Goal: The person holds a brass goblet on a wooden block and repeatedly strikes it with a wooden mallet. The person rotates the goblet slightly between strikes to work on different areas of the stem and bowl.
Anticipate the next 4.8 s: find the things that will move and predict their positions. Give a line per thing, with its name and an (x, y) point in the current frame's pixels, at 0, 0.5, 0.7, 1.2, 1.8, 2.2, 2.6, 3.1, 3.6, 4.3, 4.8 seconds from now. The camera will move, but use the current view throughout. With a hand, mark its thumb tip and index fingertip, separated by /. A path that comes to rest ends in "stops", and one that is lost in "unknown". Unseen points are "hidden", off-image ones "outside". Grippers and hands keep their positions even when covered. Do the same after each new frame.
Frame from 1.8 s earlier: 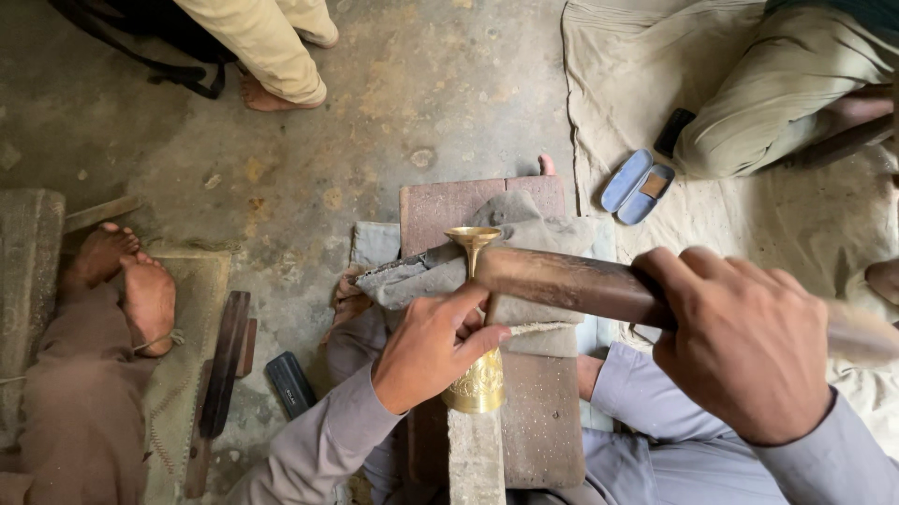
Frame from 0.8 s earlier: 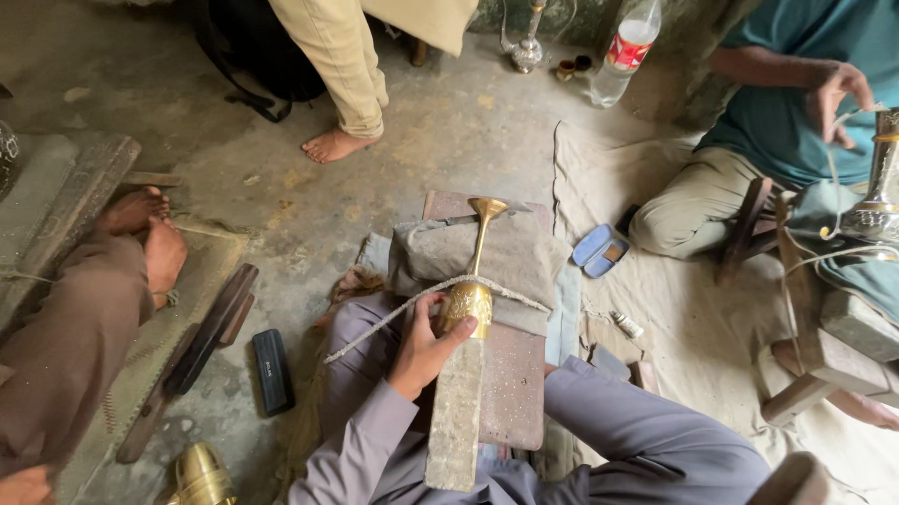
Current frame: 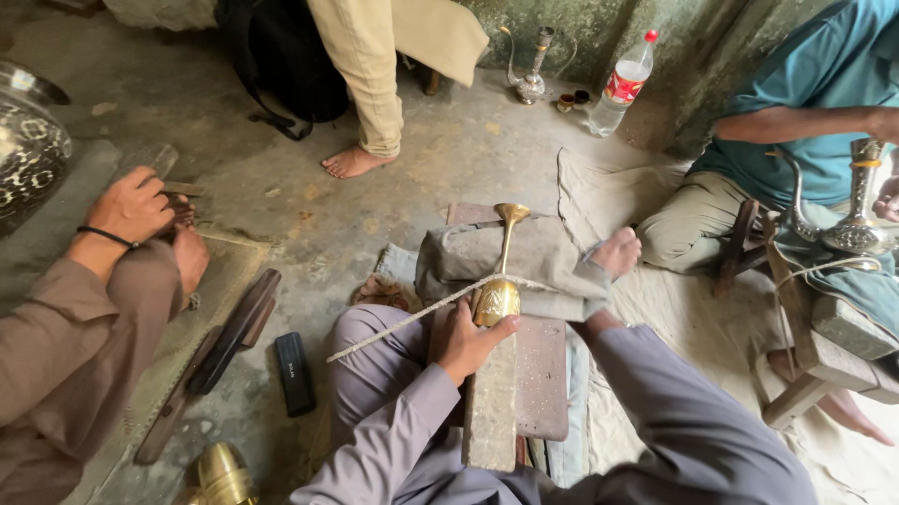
wooden mallet stick: (830, 489) (851, 486) (802, 433) (662, 360) (655, 322) (640, 321) (655, 327) (640, 290) (651, 309) (655, 322) (654, 329)
small metal chisel: hidden hidden (411, 408) (419, 357) (465, 337) (463, 336) (466, 344) (465, 342) (468, 343) (452, 347) (451, 345)
engraved brass goblet: (501, 278) (483, 336) (447, 383) stops
left hand: (519, 319)/(476, 287) (490, 383)/(448, 338) (414, 418)/(408, 393) (439, 379)/(425, 329) (478, 357)/(464, 324) (475, 354)/(460, 319) (478, 360)/(464, 328) (478, 357)/(464, 326) (479, 359)/(469, 331) (467, 364)/(457, 338) (466, 360)/(461, 335)
right hand: (683, 432)/(714, 421) (683, 441)/(714, 428) (682, 449)/(713, 433) (631, 408)/(646, 359) (677, 351)/(644, 280) (652, 338)/(608, 278) (658, 324)/(608, 282) (622, 348)/(649, 272) (660, 345)/(645, 273) (660, 325)/(628, 285) (648, 334)/(633, 297)

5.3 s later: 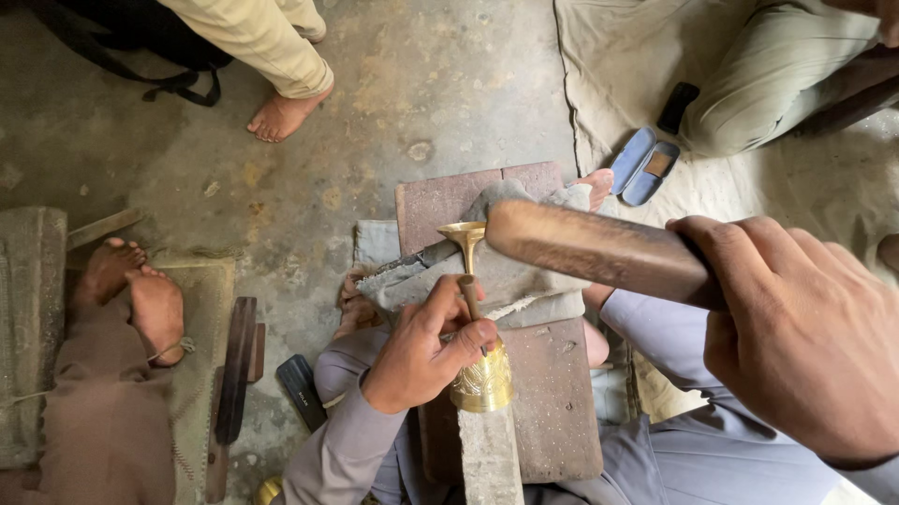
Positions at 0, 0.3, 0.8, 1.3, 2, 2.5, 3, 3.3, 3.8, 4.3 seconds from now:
wooden mallet stick: (695, 275) (681, 232) (686, 258) (687, 250) (677, 266) (678, 278) (607, 297) (624, 262) (601, 288) (606, 310)
small metal chisel: (472, 304) (477, 305) (478, 303) (478, 309) (479, 302) (493, 336) (494, 335) (494, 335) (498, 335) (498, 347)
left hand: (488, 318)/(476, 302) (491, 324)/(484, 304) (493, 324)/(490, 297) (490, 328)/(494, 298) (490, 322)/(499, 295) (507, 353)/(505, 325) (504, 350)/(502, 322) (505, 355)/(501, 330) (507, 359)/(509, 330) (511, 363)/(507, 339)
right hand: (725, 297)/(688, 224) (681, 293)/(685, 218) (688, 254)/(645, 221) (698, 255)/(644, 217) (685, 281)/(647, 217) (665, 307)/(689, 270) (618, 303)/(629, 268) (603, 309)/(614, 270) (632, 322)/(626, 264) (640, 333)/(637, 282)

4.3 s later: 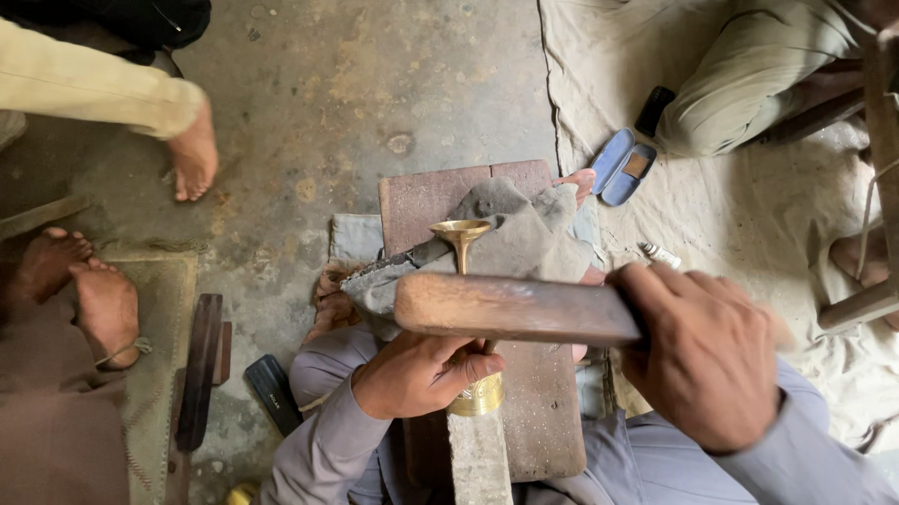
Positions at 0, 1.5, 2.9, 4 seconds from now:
wooden mallet stick: (593, 314) (603, 310) (598, 264) (586, 296)
small metal chisel: (487, 351) (493, 341) (474, 333) (476, 341)
right hand: (625, 337)/(624, 288) (628, 354)/(634, 300) (582, 316)/(589, 276) (582, 302)/(602, 279)

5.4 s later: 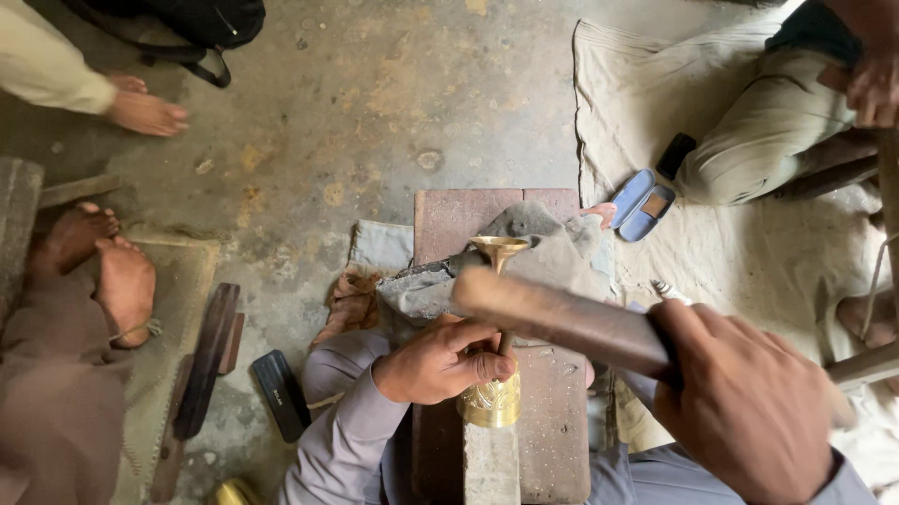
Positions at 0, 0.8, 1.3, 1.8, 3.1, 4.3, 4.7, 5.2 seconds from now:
wooden mallet stick: (649, 344) (695, 259) (684, 283) (678, 283) (672, 273) (669, 238) (678, 268) (675, 262)
small metal chisel: (503, 348) (491, 336) (491, 340) (493, 337) (495, 324) (488, 324) (489, 326) (488, 316)
left hand: (511, 370)/(527, 340) (500, 357)/(508, 331) (499, 358)/(512, 326) (500, 357)/(513, 327) (501, 349)/(512, 320) (492, 343)/(502, 322) (495, 342)/(506, 321) (493, 335)/(505, 313)
right hand: (654, 356)/(669, 328) (700, 292)/(699, 221) (692, 302)/(642, 252) (674, 290)/(641, 252) (683, 289)/(656, 234) (652, 276)/(667, 217) (683, 271)/(653, 239) (678, 264)/(654, 236)

